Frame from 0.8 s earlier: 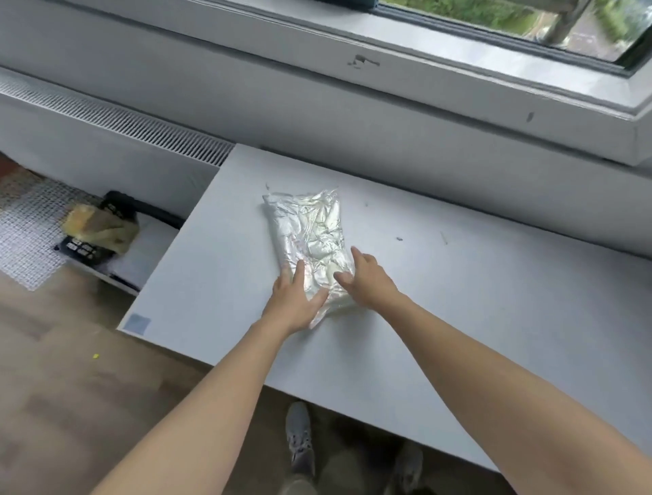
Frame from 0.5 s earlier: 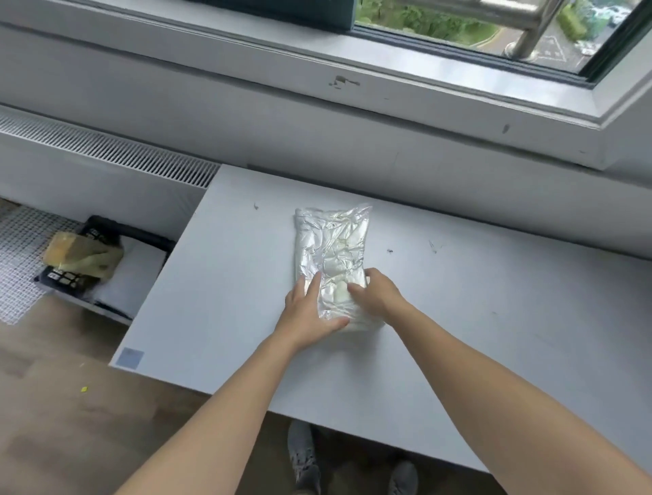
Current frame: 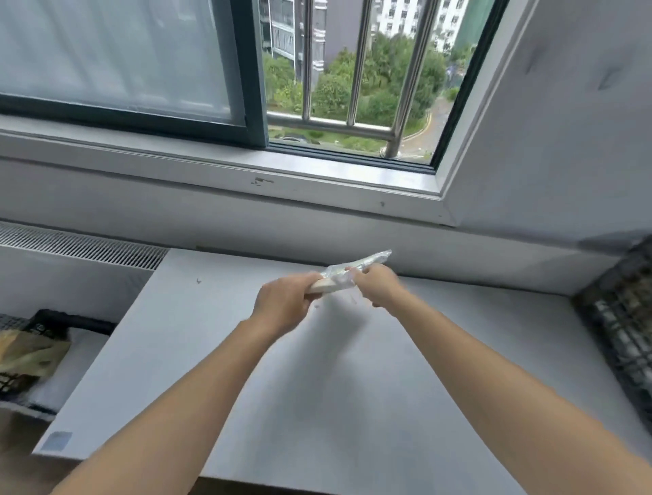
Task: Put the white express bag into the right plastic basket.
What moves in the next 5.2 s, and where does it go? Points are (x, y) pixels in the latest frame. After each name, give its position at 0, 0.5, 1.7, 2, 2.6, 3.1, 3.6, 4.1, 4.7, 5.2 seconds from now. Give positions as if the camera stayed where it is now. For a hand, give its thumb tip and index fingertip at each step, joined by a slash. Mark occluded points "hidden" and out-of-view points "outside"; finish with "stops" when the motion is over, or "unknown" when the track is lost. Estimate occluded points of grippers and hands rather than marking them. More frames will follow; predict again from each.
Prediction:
white plastic express bag: (344, 274) (381, 275) (412, 182) (411, 175) (442, 146) (461, 119) (432, 126) outside outside outside
left hand: (314, 289)/(319, 287) (359, 198)/(343, 205) (362, 203)/(361, 211) (383, 210)/(375, 180) (410, 208)/(383, 114) (421, 206)/(394, 93) (406, 207)/(376, 106) (612, 285)/(577, 179) outside outside
right hand: (349, 270)/(354, 286) (393, 235)/(391, 243) (427, 195)/(450, 163) (450, 178)/(474, 145) (492, 163)/(533, 102) (491, 182)/(583, 72) (460, 190)/(540, 85) outside outside outside

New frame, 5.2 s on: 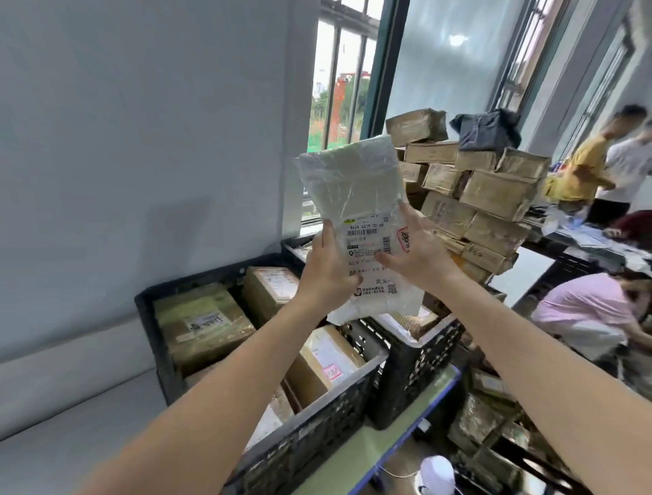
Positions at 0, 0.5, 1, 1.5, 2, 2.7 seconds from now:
white plastic express bag: (362, 233) (394, 266) (403, 311) (399, 315) (409, 329) (410, 331)
left hand: (363, 274)/(340, 216) (394, 280)/(377, 250) (388, 299)/(395, 281) (413, 341)/(381, 317) (403, 360)/(383, 317) (404, 352)/(381, 314)
right hand: (376, 250)/(401, 195) (403, 277)/(401, 229) (408, 294)/(399, 280) (421, 320)/(396, 300) (422, 325)/(385, 297) (416, 331)/(384, 297)

